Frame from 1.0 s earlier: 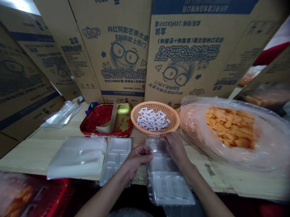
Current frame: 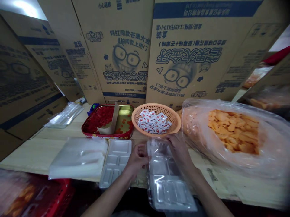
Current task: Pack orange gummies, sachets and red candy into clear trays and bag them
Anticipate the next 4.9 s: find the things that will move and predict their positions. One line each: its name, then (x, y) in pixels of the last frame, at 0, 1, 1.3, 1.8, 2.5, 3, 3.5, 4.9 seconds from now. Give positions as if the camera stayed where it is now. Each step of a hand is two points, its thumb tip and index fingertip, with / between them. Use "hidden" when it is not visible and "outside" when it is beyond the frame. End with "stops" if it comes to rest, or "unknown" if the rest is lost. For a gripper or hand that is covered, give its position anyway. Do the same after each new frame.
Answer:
clear plastic compartment tray: (167, 169) (167, 167) (167, 169) (164, 167) (162, 165) (144, 158) (138, 158) (133, 158)
orange gummy: hidden hidden (185, 130) (170, 135) (152, 141) (137, 139) (128, 139) (128, 139)
orange gummy: hidden hidden hidden hidden (218, 120) (147, 135) (138, 138) (132, 143)
left hand: (153, 157)/(145, 146) (169, 163)/(162, 149) (172, 163)/(165, 147) (170, 163)/(162, 145) (157, 160)/(153, 147) (144, 157)/(139, 143) (132, 157)/(130, 144) (126, 162)/(129, 143)
right hand: (166, 138)/(165, 139) (228, 127)/(224, 128) (191, 127)/(188, 126) unknown

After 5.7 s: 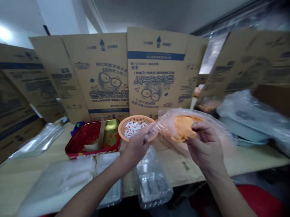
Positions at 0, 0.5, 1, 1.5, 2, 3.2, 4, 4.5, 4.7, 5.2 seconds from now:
clear plastic compartment tray: (167, 128) (175, 143) (139, 162) (115, 163) (104, 167) (88, 177) (77, 181) (71, 185) stops
orange gummy: (146, 136) (167, 128) (136, 144) (112, 146) (99, 153) (82, 163) (67, 168) (60, 172) stops
orange gummy: (185, 128) (175, 130) (145, 143) (121, 143) (108, 148) hidden (78, 159) (72, 162) stops
white and red sachet: hidden hidden hidden hidden hidden (83, 176) (69, 180) (64, 183) stops
white and red sachet: hidden hidden hidden hidden hidden hidden (83, 187) (75, 186) (78, 191) (74, 189)
left hand: (147, 141)/(153, 124) (168, 152)/(164, 131) (137, 163)/(136, 146) (112, 163)/(113, 152) (98, 171)/(101, 156) (79, 188)/(85, 165) (66, 191)/(70, 171) (61, 193)/(66, 171) stops
right hand: (185, 133)/(193, 128) (179, 130)/(178, 126) (146, 138)/(138, 134) (134, 130)/(133, 129) unknown

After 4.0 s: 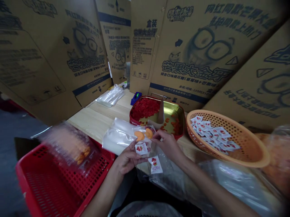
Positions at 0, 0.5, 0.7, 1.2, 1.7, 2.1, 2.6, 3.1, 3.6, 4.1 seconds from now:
clear plastic compartment tray: (148, 154) (142, 153) (142, 153) (142, 152) (143, 154) (142, 153) (136, 146) (133, 143) stops
orange gummy: (140, 136) (133, 135) (133, 135) (133, 134) (135, 136) (134, 136) (128, 133) (124, 130) stops
orange gummy: (149, 133) (143, 132) (143, 132) (143, 132) (145, 134) (144, 134) (137, 131) (132, 128) stops
white and red sachet: (141, 148) (136, 147) (136, 147) (136, 146) (136, 149) (135, 150) (129, 145) (126, 141) (128, 140) (127, 139)
white and red sachet: (155, 165) (150, 160) (149, 164) (147, 160) (154, 147) (150, 147) (143, 141) (139, 137) (141, 136) hidden
left hand: (141, 158)/(140, 140) (136, 156)/(135, 136) (136, 155)/(135, 136) (136, 155)/(135, 137) (135, 158)/(135, 136) (133, 158)/(135, 140) (127, 153)/(128, 135) (126, 148)/(124, 132) (128, 147)/(127, 133) (128, 147)/(126, 132)
right hand: (152, 138)/(154, 140) (152, 165)/(143, 158) (154, 157)/(153, 160) (149, 161)/(147, 157) (154, 144)/(152, 146) (156, 134)/(155, 136) unknown

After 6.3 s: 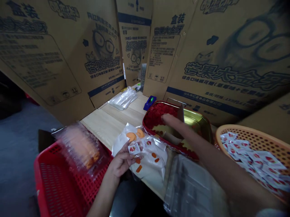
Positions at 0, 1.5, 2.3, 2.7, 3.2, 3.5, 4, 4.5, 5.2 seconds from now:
clear plastic compartment tray: (143, 151) (150, 172) (151, 172) (153, 178) (157, 191) (161, 196) (166, 193) (194, 201) (200, 197)
orange gummy: (131, 136) (139, 151) (141, 152) (145, 154) (148, 162) (153, 164) (156, 162) (186, 163) (198, 161)
orange gummy: (140, 133) (150, 150) (152, 151) (156, 154) (161, 158) (164, 161) (170, 166) (203, 172) (217, 175)
white and red sachet: (134, 148) (142, 166) (143, 167) (144, 169) (147, 183) (151, 186) (154, 183) (181, 182) (189, 177)
white and red sachet: (148, 143) (158, 164) (160, 165) (162, 170) (167, 185) (173, 192) (176, 190) (209, 202) (215, 202)
bunch of small orange candies: (145, 162) (149, 190) (153, 189) (153, 195) (156, 214) outside outside outside (190, 212)
small red candies: hidden (155, 185) (155, 182) (155, 188) (158, 207) (162, 214) (165, 211) (190, 211) (195, 208)
clear plastic tray lid: (193, 190) (193, 190) (190, 197) (203, 216) (159, 191) (161, 193) (166, 192) (194, 199) (199, 195)
clear plastic bag: (131, 146) (131, 146) (131, 146) (131, 146) (131, 146) (131, 146) (131, 146) (140, 155) (141, 151)
left hand: (134, 157)/(133, 139) (142, 179)/(141, 151) (143, 179)/(141, 152) (142, 179)/(144, 155) (147, 184)/(148, 165) (148, 188)/(153, 169) (156, 186)/(155, 165) (148, 147)/(151, 143) (143, 139)/(140, 133)
right hand: (158, 120)/(158, 119) (164, 180)/(159, 172) (200, 165)/(197, 159) (184, 159)/(177, 162) (149, 149)/(149, 145) (156, 156)/(155, 149) (175, 177)/(172, 173) (206, 185)/(203, 177) (217, 187)/(212, 178)

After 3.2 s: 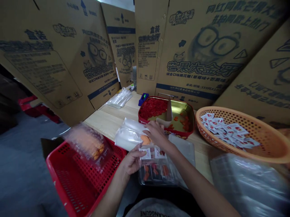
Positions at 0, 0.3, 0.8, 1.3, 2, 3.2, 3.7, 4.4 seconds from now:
clear plastic compartment tray: (153, 158) (156, 160) (159, 156) (179, 157) (182, 154) (163, 156) (176, 157) (196, 131)
orange gummy: (145, 139) (148, 140) (150, 137) (171, 134) (180, 131) (159, 134) (172, 133) (203, 113)
orange gummy: (154, 136) (157, 136) (161, 138) (183, 137) (192, 137) (170, 137) (183, 138) (214, 121)
white and red sachet: (145, 154) (148, 155) (150, 151) (169, 147) (174, 143) (155, 148) (167, 147) (191, 120)
white and red sachet: (160, 153) (164, 156) (166, 153) (187, 155) (192, 154) (172, 153) (185, 155) (207, 138)
bunch of small orange candies: (153, 172) (156, 174) (158, 172) (174, 170) (177, 165) (161, 171) (172, 171) (184, 146)
small red candies: (155, 168) (157, 170) (159, 167) (176, 163) (180, 162) (163, 164) (174, 165) (189, 138)
clear plastic tray lid: (155, 159) (157, 160) (159, 156) (179, 157) (182, 154) (163, 156) (176, 157) (197, 131)
clear plastic bag: (131, 135) (131, 135) (131, 135) (139, 140) (139, 136) (144, 148) (134, 129) (142, 133)
left hand: (145, 154)/(145, 143) (146, 156)/(149, 144) (151, 152)/(150, 141) (145, 132)/(147, 129) (139, 124)/(137, 120) (140, 134)/(138, 135) (119, 114)/(117, 112) (140, 138)/(132, 133)
right hand: (145, 131)/(145, 129) (151, 135)/(149, 131) (164, 143)/(162, 143) (185, 144)/(184, 141) (192, 144)/(190, 141) (174, 144)/(176, 142) (185, 146)/(187, 143) (212, 128)/(212, 121)

